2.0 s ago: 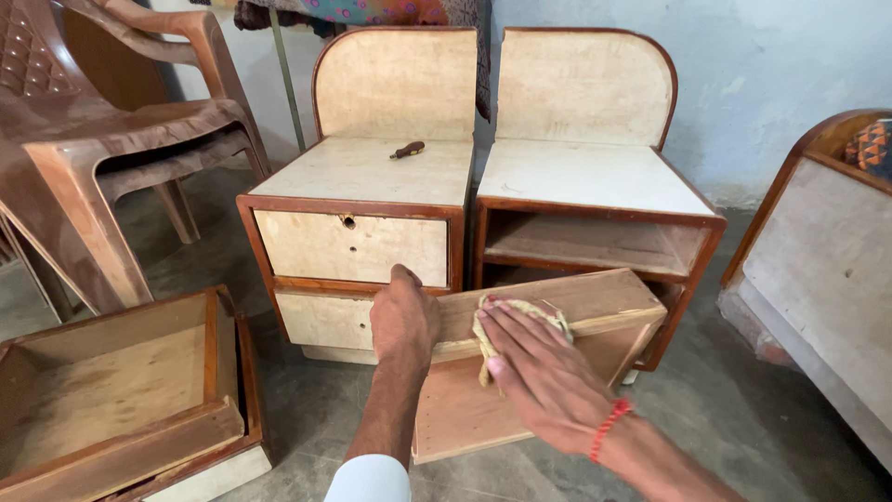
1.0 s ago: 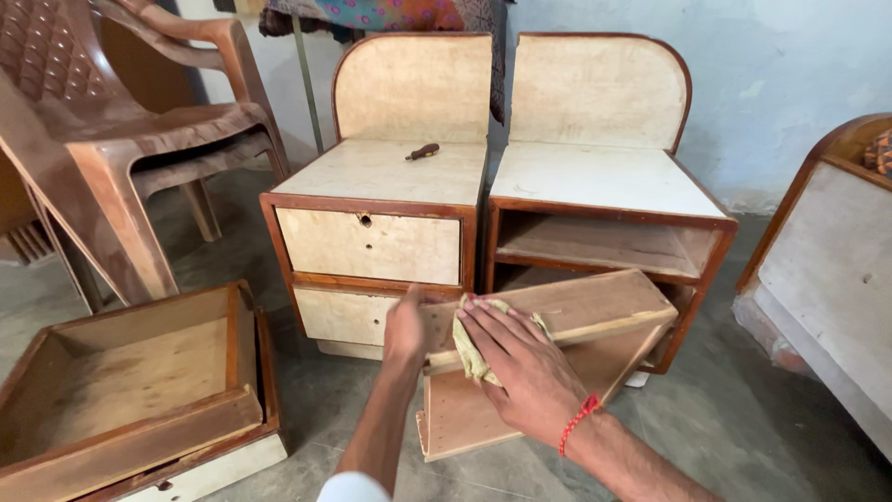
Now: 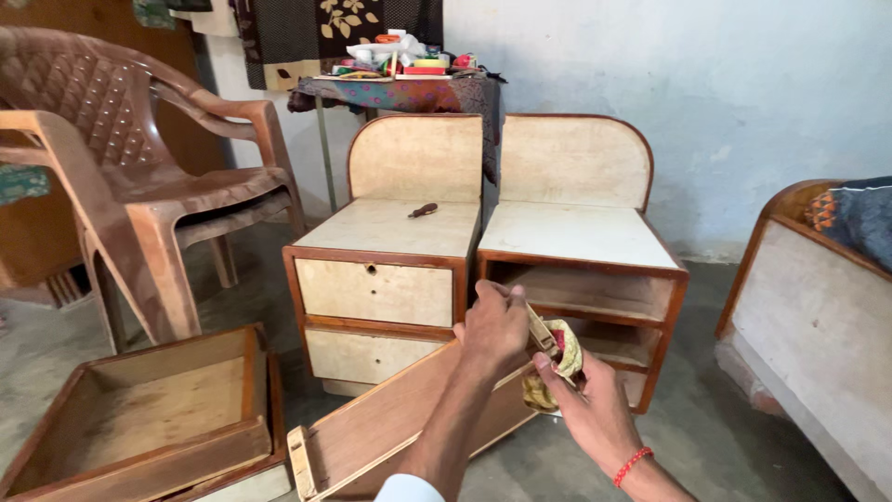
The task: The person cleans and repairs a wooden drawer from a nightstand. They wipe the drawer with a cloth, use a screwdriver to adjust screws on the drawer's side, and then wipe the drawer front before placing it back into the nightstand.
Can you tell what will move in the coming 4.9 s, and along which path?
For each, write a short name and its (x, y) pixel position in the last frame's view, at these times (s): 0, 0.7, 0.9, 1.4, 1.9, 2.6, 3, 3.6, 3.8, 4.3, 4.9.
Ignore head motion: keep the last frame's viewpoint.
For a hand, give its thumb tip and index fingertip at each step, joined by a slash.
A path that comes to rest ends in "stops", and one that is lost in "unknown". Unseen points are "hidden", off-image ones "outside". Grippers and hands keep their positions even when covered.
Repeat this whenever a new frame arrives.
wooden drawer: (418, 411) (453, 410) (461, 410) (457, 397) (454, 371) (453, 368) (463, 376) (517, 417) (511, 422) (506, 415) (490, 403)
yellow cloth: (555, 365) (578, 384) (593, 362) (555, 256) (491, 229) stops
brown-handled screwdriver: (424, 209) (424, 209) (424, 209) (424, 209) (424, 209) (414, 216) (406, 222) (425, 361) (413, 377) (403, 362) (399, 351)
left hand: (518, 289)/(502, 294) (343, 342)/(365, 357) (347, 340)/(376, 359) (363, 339)/(377, 356) (366, 328)/(375, 347) (387, 322)/(396, 340) (392, 322)/(395, 347) (381, 345)/(407, 370) (369, 344)/(402, 366) (370, 337)/(404, 356) (367, 330)/(401, 349)
right hand: (541, 362)/(543, 349) (575, 368)/(574, 375) (600, 341)/(590, 347) (562, 239)/(575, 252) (457, 228)/(462, 204) (416, 221)/(410, 217) (406, 227)/(404, 223) (435, 364)/(428, 356) (417, 384)/(407, 370) (403, 374)/(398, 360) (400, 362)/(405, 348)

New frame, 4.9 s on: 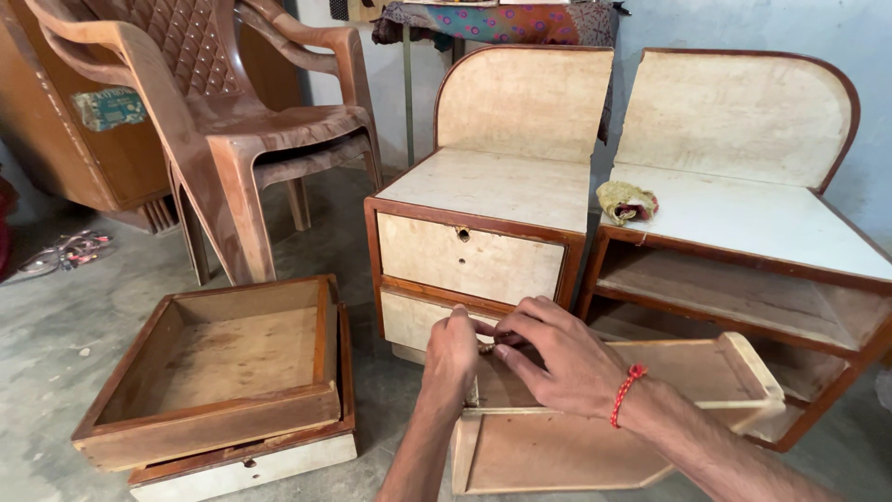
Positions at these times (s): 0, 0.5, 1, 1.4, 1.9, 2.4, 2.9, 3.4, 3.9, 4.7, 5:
wooden drawer: (599, 418) (583, 401) (583, 403) (583, 401) (585, 407) (588, 401) (590, 399) stops
brown-handled screwdriver: (502, 346) (496, 331) (496, 335) (498, 338) (495, 340) (505, 327) (532, 312) (494, 309) (497, 305) (505, 319) (527, 351)
right hand: (500, 357)/(504, 338) (497, 422)/(514, 324) (498, 417)/(528, 339) (498, 414)/(515, 328) (496, 417)/(535, 340) (507, 334)/(504, 324) (544, 287)/(538, 291) (499, 253)/(513, 300) (503, 256)/(504, 303) (518, 266)/(518, 299) (523, 352)/(521, 347)

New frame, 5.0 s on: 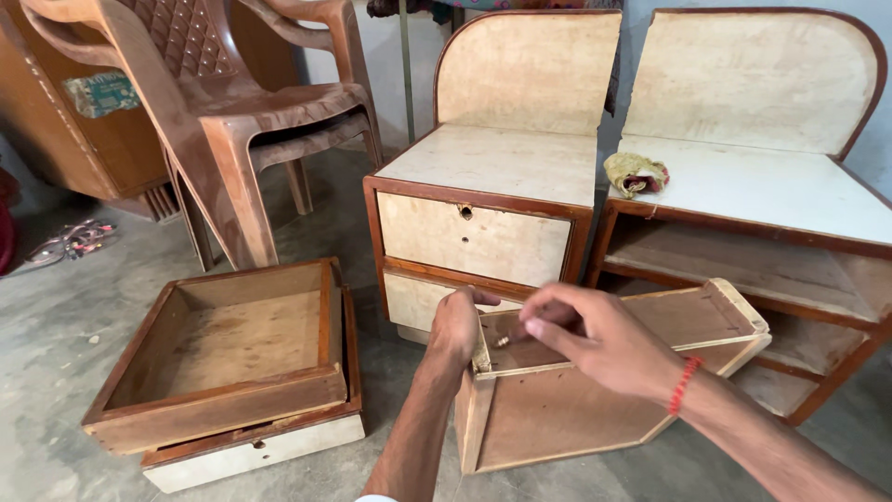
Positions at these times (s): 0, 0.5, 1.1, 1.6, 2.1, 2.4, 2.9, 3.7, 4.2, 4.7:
wooden drawer: (599, 372) (601, 376) (617, 389) (614, 385) (609, 379) (611, 382) (592, 369) (601, 374) stops
brown-handled screwdriver: (532, 329) (541, 360) (528, 374) (532, 369) (536, 368) (534, 368) (529, 336) (543, 365) (539, 373) (543, 374)
left hand: (472, 296)/(497, 302) (470, 301)/(496, 309) (476, 299)/(506, 327) (477, 296)/(499, 319) stops
right hand: (529, 330)/(527, 325) (538, 368)/(517, 353) (525, 387)/(527, 371) (525, 379)/(530, 366) (526, 379)/(536, 361) (522, 384)/(534, 370) (515, 341)/(525, 338) (529, 379)/(540, 365) (530, 386)/(548, 372) (532, 389)/(547, 378)

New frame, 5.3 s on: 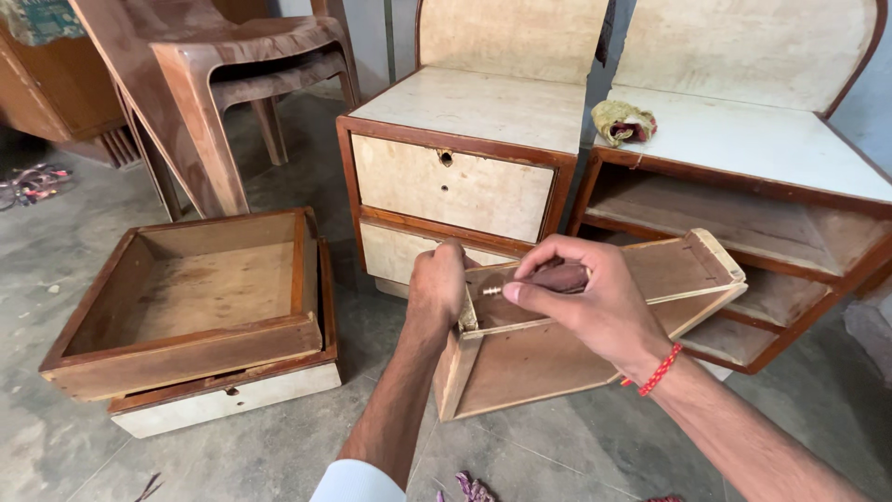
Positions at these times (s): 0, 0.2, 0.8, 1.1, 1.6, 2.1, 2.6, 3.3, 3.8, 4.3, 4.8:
wooden drawer: (578, 323) (578, 323) (578, 324) (578, 323) (575, 322) (579, 319) (577, 324) (462, 341) (474, 357) (474, 361) (465, 363)
brown-handled screwdriver: (544, 280) (534, 279) (535, 270) (510, 286) (508, 285) (503, 288) (500, 288) (685, 246) (611, 254) (594, 257) (549, 264)
left hand: (455, 250)/(474, 270) (453, 250)/(475, 270) (454, 251)/(471, 269) (456, 249)/(472, 264) (453, 250)/(470, 267) (450, 245)/(462, 262) (454, 245)/(467, 262) (347, 259)/(361, 283) (420, 274)/(421, 272) (571, 307)/(561, 225) (570, 299)/(562, 229)
right hand: (514, 295)/(518, 289) (522, 277)/(521, 268) (542, 209)/(539, 279) (514, 224)/(523, 292) (509, 236)/(518, 301) (502, 235)/(508, 299) (505, 226)/(511, 295) (664, 243)/(671, 223) (592, 223)/(588, 214) (568, 234)/(545, 214) (550, 272)/(524, 248)

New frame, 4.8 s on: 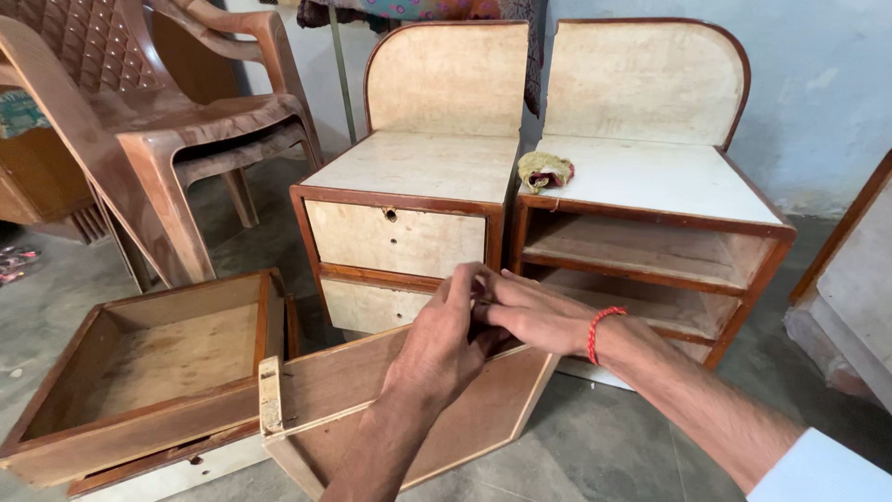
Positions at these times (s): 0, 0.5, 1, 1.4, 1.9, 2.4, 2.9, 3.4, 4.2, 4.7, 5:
brown-handled screwdriver: (481, 304) (505, 330) (521, 338) (523, 337) (524, 345) (523, 342) stops
left hand: (501, 334)/(486, 272) (497, 342)/(491, 318) (516, 351)/(514, 340) (518, 346)/(514, 340) (537, 348)/(513, 350) (534, 347)/(510, 333) (532, 346)/(504, 334) (531, 345)/(505, 335) (533, 342)/(505, 329) stops
right hand: (481, 312)/(461, 291) (539, 290)/(516, 299) (536, 293)/(517, 304) (536, 293)/(518, 303) (539, 292)/(519, 300) stops

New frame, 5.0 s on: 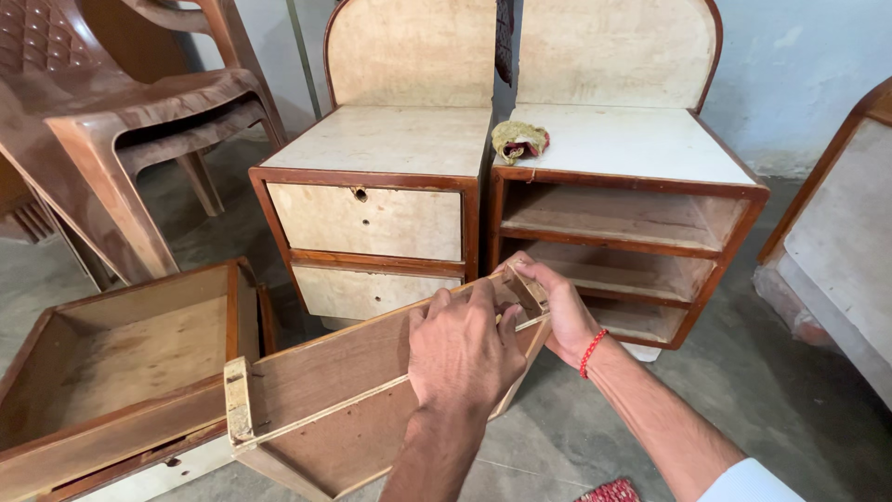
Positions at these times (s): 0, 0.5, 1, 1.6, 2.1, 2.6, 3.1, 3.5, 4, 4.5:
brown-handled screwdriver: (499, 317) (496, 315) (486, 286) (540, 244) (558, 238) (547, 243) (552, 240) (542, 272) (530, 268) (474, 267)
left hand: (515, 316)/(488, 304) (512, 315)/(491, 311) (487, 294)/(476, 286) (539, 346)/(459, 260) (527, 341)/(466, 273) (528, 343)/(469, 282) (527, 346)/(468, 279) (528, 343)/(465, 273) (528, 349)/(472, 287) (494, 294)/(447, 235)
right hand: (524, 264)/(498, 273) (522, 264)/(502, 273) (513, 293)/(502, 252) (544, 236)/(537, 207) (553, 259)/(559, 200) (544, 267)/(546, 200) (551, 260)/(553, 197) (539, 288)/(537, 236) (525, 289)/(518, 241) (474, 271)/(460, 240)

